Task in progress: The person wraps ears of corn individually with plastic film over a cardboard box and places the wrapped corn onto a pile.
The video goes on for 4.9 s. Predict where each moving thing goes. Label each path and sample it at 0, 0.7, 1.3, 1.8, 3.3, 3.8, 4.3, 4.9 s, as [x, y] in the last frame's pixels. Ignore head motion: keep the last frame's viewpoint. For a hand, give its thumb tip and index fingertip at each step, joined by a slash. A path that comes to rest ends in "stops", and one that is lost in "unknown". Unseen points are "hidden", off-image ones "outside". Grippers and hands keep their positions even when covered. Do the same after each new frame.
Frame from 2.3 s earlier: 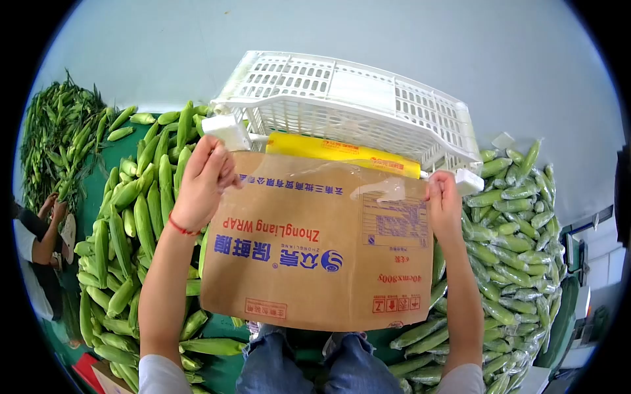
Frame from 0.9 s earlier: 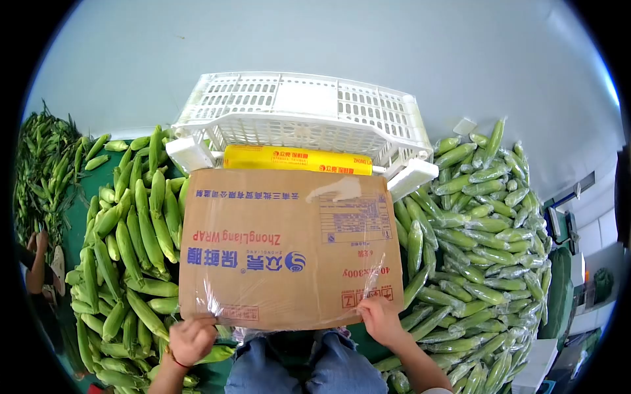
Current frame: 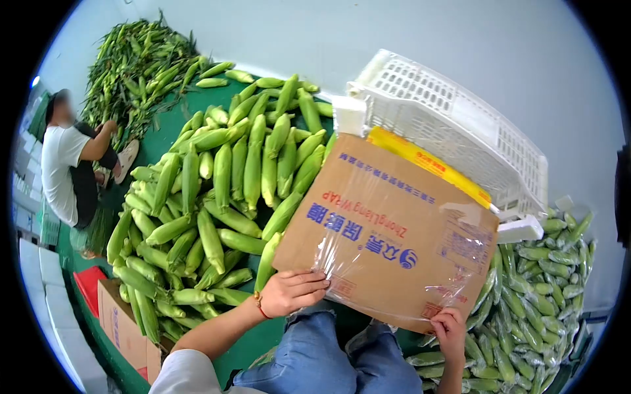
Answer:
green ear of corn: [235, 220] [257, 201] [437, 284] [418, 257] [451, 277] [475, 289] [522, 350] hidden
left hand: [314, 299]/[323, 292] [265, 213]/[255, 201] [391, 281]/[421, 269] [383, 223]/[386, 221] [437, 237]/[441, 225] [421, 277]/[417, 269] [408, 311]/[440, 292] [385, 167]/[386, 161]
right hand: [431, 325]/[435, 319] [431, 318]/[429, 317] [450, 321]/[452, 314] [433, 256]/[434, 255] [438, 280]/[394, 293] [499, 263]/[506, 253] [515, 354]/[507, 344] [460, 249]/[462, 247]

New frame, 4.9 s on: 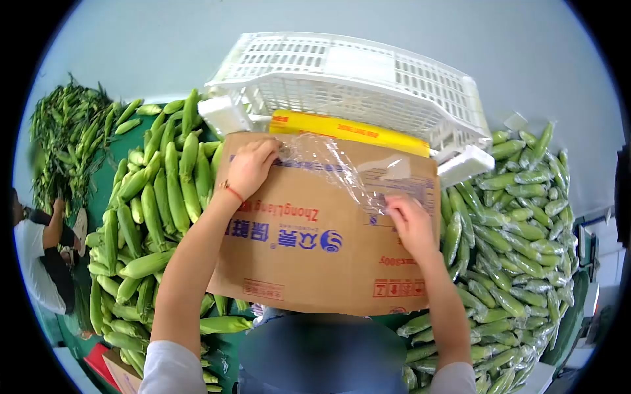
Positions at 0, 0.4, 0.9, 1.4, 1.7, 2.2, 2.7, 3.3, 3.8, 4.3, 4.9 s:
green ear of corn: hidden hidden [211, 323] [350, 281] [306, 262] [306, 256] [302, 254] [327, 254] [307, 286] [349, 275] [379, 300]
left hand: [271, 154]/[271, 147] [229, 306]/[227, 302] [206, 344]/[194, 327] [306, 290]/[345, 280] [301, 301]/[314, 289] [276, 199]/[272, 167] [225, 221]/[226, 216] [314, 242]/[306, 205] [311, 187]/[322, 151] [332, 215]/[334, 163] [295, 265]/[298, 290]
right hand: [390, 212]/[391, 209] [407, 306]/[408, 306] [402, 303]/[402, 303] [399, 314]/[400, 312] [351, 255]/[361, 244] [350, 242]/[359, 242] [350, 241]/[358, 242] [339, 273]/[348, 246] [334, 307]/[339, 271] [369, 265]/[310, 286] [439, 300]/[457, 273]

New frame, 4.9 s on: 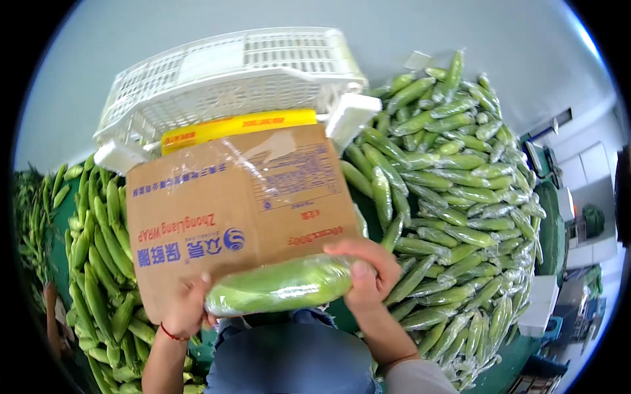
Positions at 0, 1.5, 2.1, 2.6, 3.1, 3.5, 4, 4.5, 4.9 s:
yellow roll of plastic film: [239, 128] [227, 126] [223, 130] stops
left hand: [204, 273]/[217, 296] [135, 279]/[130, 276] [126, 309]/[128, 306] [127, 155]/[130, 153] [136, 155]/[139, 152] [138, 151]/[142, 149] [138, 155]/[142, 153] [134, 167]/[136, 163] [140, 300]/[131, 283]
right hand: [339, 270]/[344, 236] [343, 246]/[343, 247] [385, 248]/[376, 251] [346, 129]/[338, 126] [342, 117]/[338, 114] [355, 115]/[351, 115] [357, 117]/[349, 117] [357, 126]/[353, 124] [352, 243]/[355, 228]

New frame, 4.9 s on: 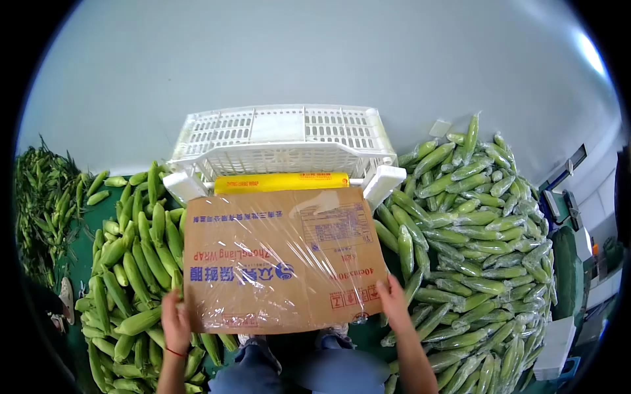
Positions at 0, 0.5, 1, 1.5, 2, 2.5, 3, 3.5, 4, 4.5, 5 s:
left hand: [184, 306]/[179, 290] [205, 312]/[197, 294] [197, 300]/[186, 285] [189, 289]/[185, 279] [189, 291]/[185, 281] [188, 291]/[185, 280] [188, 291]/[185, 281] [187, 293]/[186, 284] [185, 293]/[187, 285] [184, 294]/[186, 286] [172, 302]/[164, 292]
right hand: [379, 282]/[381, 271] [379, 290]/[381, 285] [379, 290]/[380, 283] [378, 287]/[378, 280] [377, 286]/[378, 280] [380, 288]/[378, 284] [382, 290]/[380, 285] [389, 292]/[385, 286] [389, 292]/[383, 285] [388, 293]/[382, 285] [390, 293]/[395, 283]

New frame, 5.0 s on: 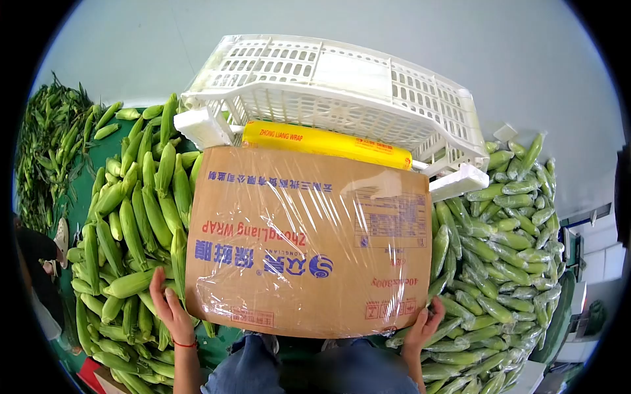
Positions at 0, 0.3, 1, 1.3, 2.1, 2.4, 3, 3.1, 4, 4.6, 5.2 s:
green ear of corn: [178, 258] [178, 258] [178, 258] [178, 258] [182, 260] [177, 264] [356, 325] [346, 320] [315, 284] [314, 293] [299, 259]
left hand: [169, 288]/[159, 271] [236, 325]/[230, 305] [219, 304]/[216, 304] [200, 345]/[199, 347] [196, 289]/[172, 277] [181, 286]/[181, 285] [311, 340]/[347, 323] [309, 338]/[344, 316] [302, 254]/[299, 248] [296, 289]/[295, 274] [293, 226]/[297, 178]
right hand: [426, 311]/[433, 300] [382, 331]/[390, 315] [410, 321]/[407, 318] [428, 336]/[420, 335] [395, 326]/[392, 326] [395, 325]/[392, 326] [406, 335]/[406, 327] [404, 329]/[406, 316] [351, 277]/[359, 271] [321, 312]/[324, 278] [312, 277]/[313, 244]

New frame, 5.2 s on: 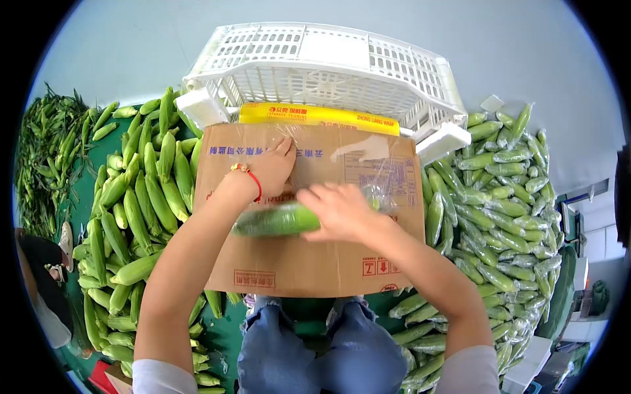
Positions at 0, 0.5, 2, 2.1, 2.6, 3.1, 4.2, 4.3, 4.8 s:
green ear of corn: [296, 218] [374, 291] [523, 282] hidden hidden hidden hidden hidden hidden
left hand: [289, 189]/[290, 146] [352, 254]/[375, 229] [326, 279]/[330, 237] [299, 276]/[304, 241] [254, 162]/[250, 154] [208, 288]/[206, 287] [168, 190]/[168, 177] [184, 145]/[187, 138] [206, 133]/[209, 118]
right hand: [308, 233]/[307, 199] [384, 269]/[358, 269] [515, 283]/[510, 279] [528, 284]/[538, 283] [381, 198]/[384, 188] [406, 287]/[408, 286] [449, 177]/[443, 172] [442, 150]/[434, 144] [440, 137]/[433, 135]

